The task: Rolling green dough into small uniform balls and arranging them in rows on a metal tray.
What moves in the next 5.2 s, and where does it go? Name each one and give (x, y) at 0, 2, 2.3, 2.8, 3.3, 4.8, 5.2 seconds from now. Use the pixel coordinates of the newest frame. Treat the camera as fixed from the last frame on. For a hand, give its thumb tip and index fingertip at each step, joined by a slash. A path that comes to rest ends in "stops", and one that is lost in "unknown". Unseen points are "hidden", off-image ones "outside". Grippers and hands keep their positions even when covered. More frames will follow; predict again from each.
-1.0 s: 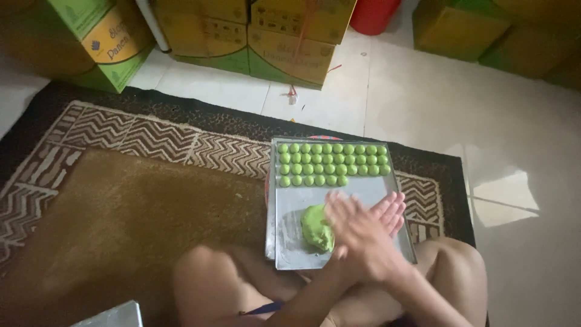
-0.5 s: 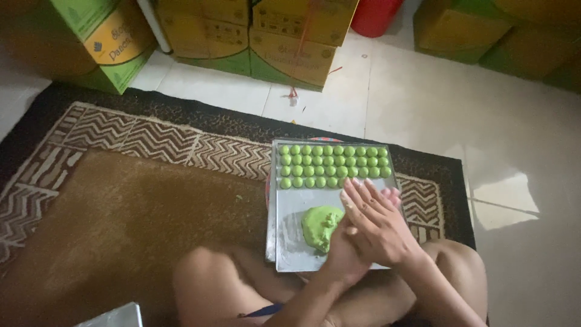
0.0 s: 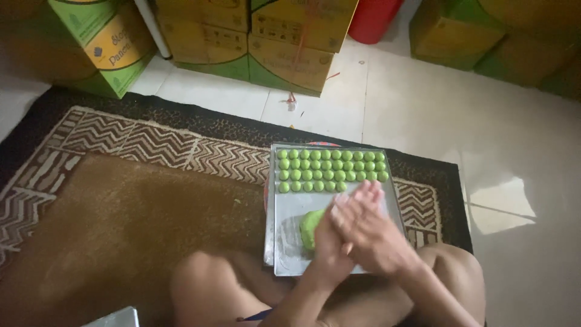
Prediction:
small green dough ball: hidden hidden (341, 238) (334, 234) (357, 210) (349, 187) (349, 187)
left hand: (327, 198)/(359, 178) (354, 217)/(379, 199) (322, 200)/(349, 181) (314, 191)/(343, 173) (301, 187)/(325, 172) (272, 178)/(294, 169) (271, 178)/(294, 170)
right hand: (347, 242)/(334, 211) (342, 241)/(331, 205) (362, 230)/(368, 191) (338, 250)/(339, 217) (360, 219)/(363, 198) (362, 191)/(362, 181) (362, 192)/(360, 181)

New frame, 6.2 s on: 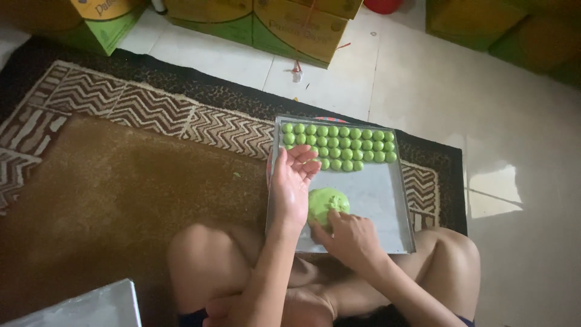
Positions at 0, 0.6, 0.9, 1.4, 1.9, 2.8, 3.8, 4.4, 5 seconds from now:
small green dough ball: hidden hidden hidden (334, 221) (344, 198) (310, 185) (336, 188) (329, 190) (339, 194)
left hand: (283, 151)/(304, 148) (284, 151)/(305, 149) (309, 154)/(334, 156) (305, 157)/(329, 161) (321, 161)/(351, 166) (300, 157)/(319, 160) (325, 163)/(345, 155) (326, 168)/(345, 152) (328, 166)/(354, 151)
right hand: (316, 226)/(336, 226) (318, 224)/(338, 233) (324, 220)/(344, 232) (336, 218)/(346, 238) (351, 211)/(342, 200) (321, 232)/(337, 233) (330, 222)/(336, 197) (333, 219)/(326, 206) (369, 196)/(363, 164)

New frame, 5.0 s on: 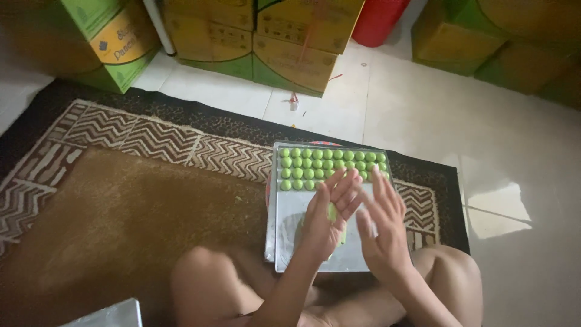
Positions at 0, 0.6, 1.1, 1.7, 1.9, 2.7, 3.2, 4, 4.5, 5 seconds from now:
left hand: (320, 186)/(345, 172) (340, 209)/(365, 186) (324, 200)/(356, 177) (340, 202)/(363, 186) (347, 206)/(374, 188) (350, 213)/(371, 190) (331, 199)/(364, 189) (331, 200)/(362, 184) (341, 214)/(365, 183) (348, 208)/(367, 185)
right hand: (359, 212)/(352, 183) (336, 226)/(322, 185) (327, 249)/(315, 205) (347, 223)/(343, 180) (334, 239)/(330, 198) (341, 232)/(338, 183) (346, 231)/(341, 191) (340, 247)/(327, 211) (330, 252)/(323, 220) (355, 231)/(354, 192)

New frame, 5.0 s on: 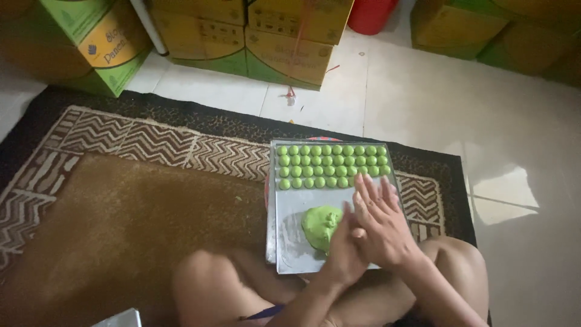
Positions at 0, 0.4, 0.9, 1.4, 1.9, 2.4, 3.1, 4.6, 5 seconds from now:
left hand: (347, 205)/(365, 180) (347, 214)/(367, 191) (325, 195)/(360, 176) (346, 219)/(352, 176) (332, 199)/(368, 188) (335, 197)/(365, 183) (339, 195)/(372, 187) (341, 204)/(370, 193) (318, 189)/(340, 172)
right hand: (355, 228)/(352, 188) (353, 226)/(352, 187) (331, 259)/(324, 227) (340, 256)/(332, 209) (354, 222)/(358, 173) (352, 232)/(347, 191) (348, 221)/(344, 178) (358, 205)/(368, 163) (370, 206)/(376, 186)

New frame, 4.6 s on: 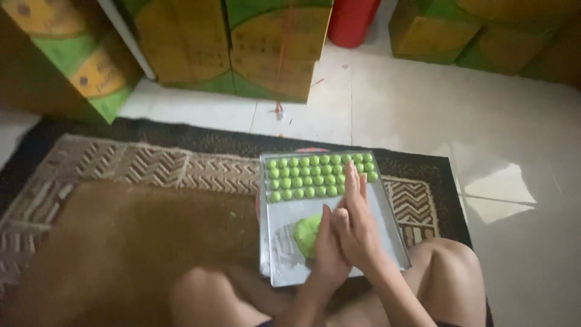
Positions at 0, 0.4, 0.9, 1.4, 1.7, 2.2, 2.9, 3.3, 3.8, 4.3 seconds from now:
small green dough ball: hidden (327, 230) (326, 231) (362, 191) (354, 191) stops
left hand: (327, 212)/(355, 200) (303, 198)/(325, 181) (302, 197)/(325, 178) (288, 195)/(308, 183) (285, 193)/(306, 183) (274, 189)/(293, 180) (268, 187)/(285, 178) (269, 187)/(286, 179) (267, 187)/(283, 180) (265, 189)/(280, 182)
right hand: (341, 212)/(347, 171) (353, 212)/(358, 193) (322, 242)/(324, 216) (362, 196)/(366, 184) (353, 194)/(357, 183) (359, 189)/(363, 177) (356, 191)/(365, 178) (362, 192)/(368, 179) (363, 188)/(368, 180) (313, 261)/(337, 258)

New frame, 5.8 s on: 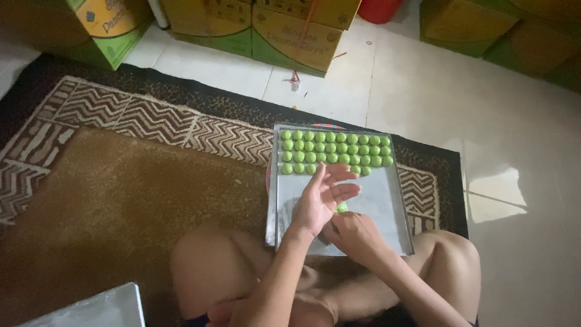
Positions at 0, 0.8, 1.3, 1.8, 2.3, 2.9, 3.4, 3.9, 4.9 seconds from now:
small green dough piece: hidden (352, 222) (340, 212) (338, 204) (333, 202) (334, 205) hidden hidden hidden
left hand: (316, 165)/(340, 167) (320, 166)/(342, 170) (331, 171)/(362, 176) (330, 176)/(356, 171) (319, 172)/(331, 153) (326, 177)/(326, 154) (337, 207)/(350, 171) (353, 207)/(376, 178) (352, 231)/(378, 185)
right hand: (323, 227)/(342, 234) (361, 209)/(350, 230) (347, 224)/(344, 213) (348, 212)/(349, 207) (340, 217)/(340, 199) (352, 208)/(356, 188) (351, 207)/(347, 157) (340, 218)/(329, 182) (338, 241)/(323, 213)

